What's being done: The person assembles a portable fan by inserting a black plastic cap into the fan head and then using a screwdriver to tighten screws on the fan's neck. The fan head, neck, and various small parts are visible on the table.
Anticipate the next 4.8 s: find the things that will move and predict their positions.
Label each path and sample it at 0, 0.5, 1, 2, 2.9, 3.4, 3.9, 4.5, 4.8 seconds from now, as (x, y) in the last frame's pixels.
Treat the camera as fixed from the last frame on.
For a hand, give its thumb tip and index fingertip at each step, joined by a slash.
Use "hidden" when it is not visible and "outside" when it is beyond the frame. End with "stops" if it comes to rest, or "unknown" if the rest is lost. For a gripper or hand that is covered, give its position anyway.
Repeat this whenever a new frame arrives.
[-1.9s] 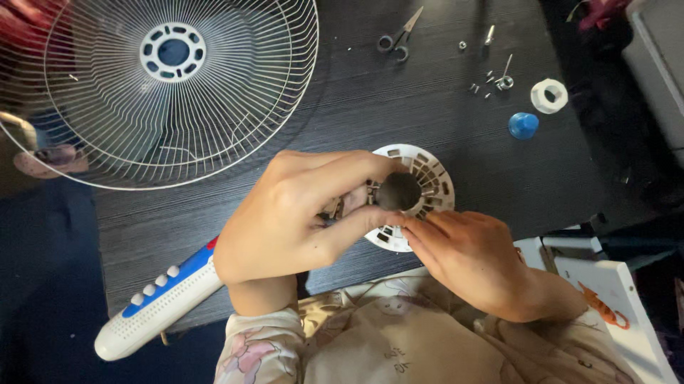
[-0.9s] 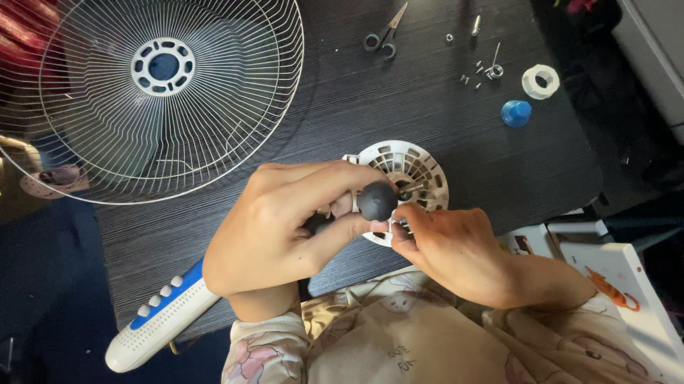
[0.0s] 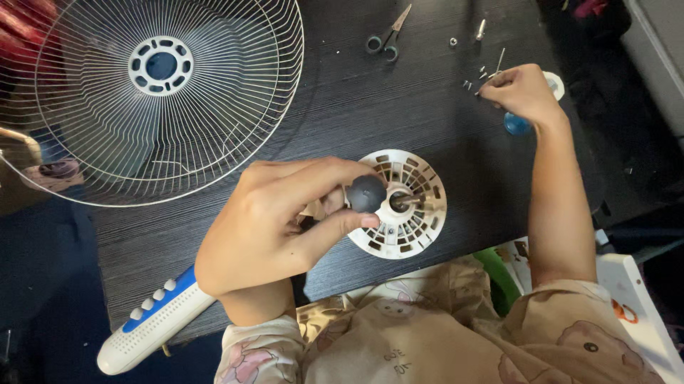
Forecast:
black-handled screwdriver: (366, 194) (363, 187) (368, 166) (380, 181) (378, 189) (381, 198) (383, 193) (390, 208) (390, 203)
left hand: (371, 221)/(372, 177) (368, 213)/(369, 169) (372, 196)/(368, 159) (376, 211)/(376, 171) (377, 214)/(377, 173) (371, 221)/(379, 184) (369, 214)/(389, 180) (380, 233)/(392, 196) (375, 224)/(391, 195)
right hand: (483, 92)/(486, 90) (481, 80)/(485, 81) (463, 100)/(461, 95) (474, 116)/(471, 113) (482, 153)/(484, 142) (487, 155)/(490, 143) (405, 249)/(405, 198) (390, 222)/(410, 187) (380, 216)/(411, 179)

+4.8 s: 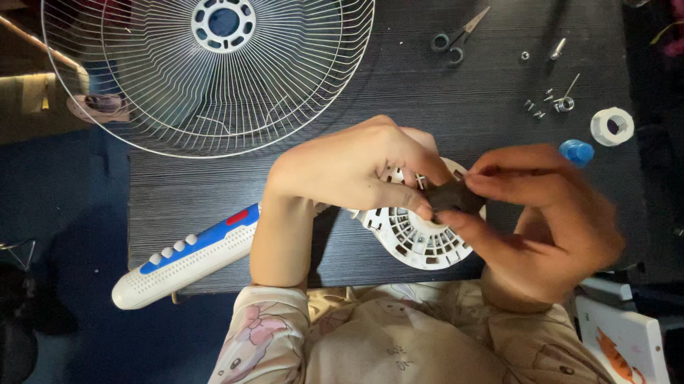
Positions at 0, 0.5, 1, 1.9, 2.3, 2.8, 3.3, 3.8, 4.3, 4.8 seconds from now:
black-handled screwdriver: (451, 198) (448, 187) (451, 197) (447, 198) (444, 203) (447, 195) (446, 198) (449, 200) (457, 188) (490, 211)
white fan motor head: (429, 212) (429, 212) (429, 212) (429, 212) (429, 212) (429, 212) (429, 212) (429, 212) (429, 212) (447, 217)
left hand: (428, 216)/(451, 191) (427, 218)/(436, 183) (432, 231)/(435, 193) (440, 229)/(447, 193) (437, 241)/(438, 190) (441, 232)/(461, 188) (426, 226)/(429, 182) (431, 229)/(453, 189) (449, 217)/(437, 175) (399, 187)/(396, 199)
right hand: (438, 209)/(486, 179) (461, 182)/(467, 161) (456, 223)/(462, 198) (474, 224)/(477, 194) (462, 233)/(468, 204) (456, 206)/(468, 189) (462, 233)/(467, 201) (469, 210)/(473, 196) (463, 227)/(478, 201) (488, 221)/(498, 187)

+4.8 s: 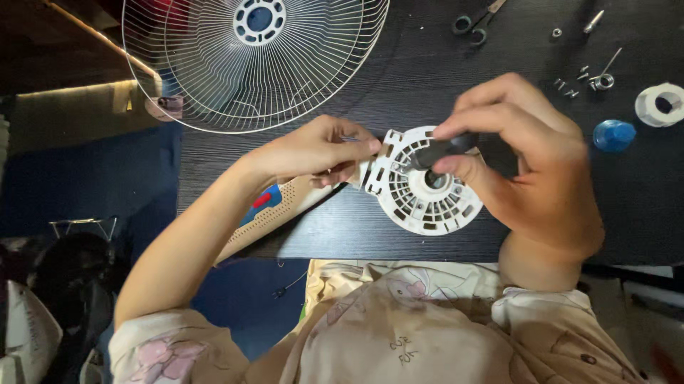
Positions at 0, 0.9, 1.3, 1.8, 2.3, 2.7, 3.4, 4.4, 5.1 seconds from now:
black-handled screwdriver: (440, 150) (445, 145) (430, 151) (446, 137) (442, 148) (507, 132) (432, 157) (422, 158) (421, 175)
white fan motor head: (430, 180) (428, 180) (422, 185) (425, 182) (427, 178) (424, 180) (424, 191) (420, 192) (416, 191)
left hand: (376, 146)/(379, 162) (391, 141)/(373, 180) (390, 149)/(378, 177) (383, 138)/(376, 197) (380, 140)/(383, 189) (380, 152)/(366, 182) (374, 165)/(367, 186) (368, 172)/(357, 187) (361, 166)/(356, 184)
right hand: (440, 161)/(444, 125) (463, 156)/(456, 134) (439, 169)/(441, 143) (434, 153)/(482, 99) (446, 168)/(473, 122) (513, 143)/(515, 131) (408, 190)/(419, 174) (400, 187)/(421, 178) (407, 188)/(407, 185)

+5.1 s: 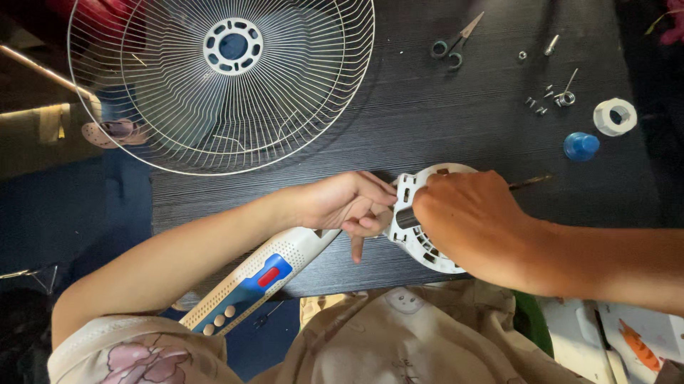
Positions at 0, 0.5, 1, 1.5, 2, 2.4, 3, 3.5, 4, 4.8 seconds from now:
black-handled screwdriver: (454, 204) (449, 192) (446, 197) (445, 191) (447, 185) (538, 96) (539, 84) (579, 79) (477, 286) (473, 151)
white fan motor head: (447, 219) (447, 218) (445, 219) (446, 223) (451, 223) (452, 216) (447, 208) (447, 208) (447, 208) (450, 94)
white fan neck column with blue button panel: (249, 282) (249, 282) (249, 282) (249, 282) (249, 282) (249, 282) (235, 268) (233, 266) (237, 257) (321, 251)
left hand: (392, 196)/(389, 216) (395, 196)/(395, 219) (399, 193)/(373, 209) (406, 196)/(393, 212) (407, 193)/(394, 213) (389, 187)/(396, 206) (268, 253)/(258, 224) (288, 257)/(269, 222) (281, 261)/(259, 218) (332, 244)/(331, 220)
right hand: (440, 217)/(440, 214) (437, 223)/(442, 209) (439, 219)/(438, 209) (430, 222)/(431, 205) (431, 220)/(432, 204) (510, 123)/(534, 77) (519, 98)/(541, 82) (560, 89)/(570, 96) (427, 271)/(440, 249) (459, 136)/(471, 116)

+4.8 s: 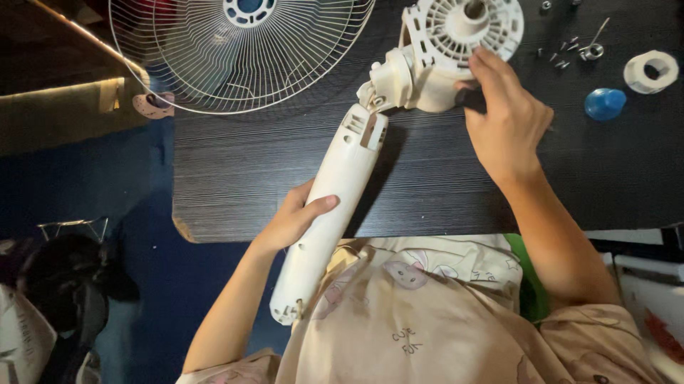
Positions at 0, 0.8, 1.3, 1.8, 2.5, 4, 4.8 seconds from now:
black-handled screwdriver: (479, 102) (499, 166) (509, 156) (504, 154) (508, 155) (544, 85) (546, 87)
white fan neck column with blue button panel: (329, 211) (333, 215) (331, 216) (268, 176) (273, 160) (311, 200) (283, 157)
left hand: (335, 199)/(339, 181) (332, 192)/(353, 192) (331, 198)/(345, 189) (304, 189)/(295, 132) (303, 177)/(292, 121) (320, 192)/(327, 176) (325, 178)/(314, 120)
right hand: (466, 88)/(475, 64) (481, 155)/(493, 146) (492, 150)/(504, 130) (492, 145)/(502, 128) (492, 145)/(502, 130) (534, 89)/(548, 70) (534, 90)/(546, 75)

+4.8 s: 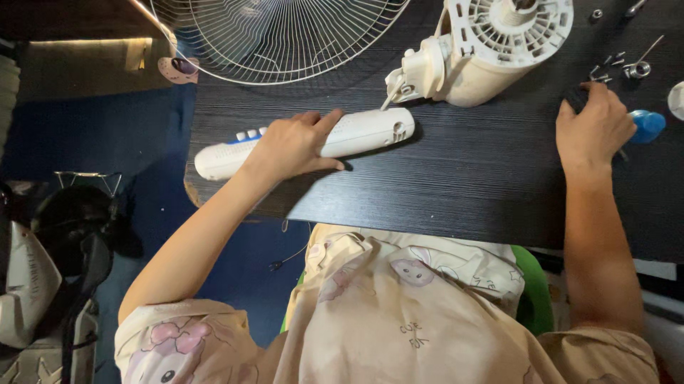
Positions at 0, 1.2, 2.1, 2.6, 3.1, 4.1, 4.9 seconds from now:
black-handled screwdriver: (582, 107) (587, 104) (587, 107) (583, 108) (583, 107) (586, 101) (661, 76)
white fan neck column with blue button panel: (306, 144) (293, 131) (297, 129) (322, 151) (354, 175) (423, 195) (427, 194)
left hand: (342, 171)/(339, 110) (329, 149)/(335, 111) (334, 150)/(328, 102) (339, 158)/(333, 123) (355, 162)/(358, 158) (420, 183)/(423, 171) (445, 185)/(403, 120)
right hand: (570, 108)/(585, 93) (577, 105)/(589, 91) (574, 103)/(586, 93) (570, 107)/(585, 93) (571, 108)/(588, 92) (575, 103)/(590, 85) (642, 72)/(646, 67)

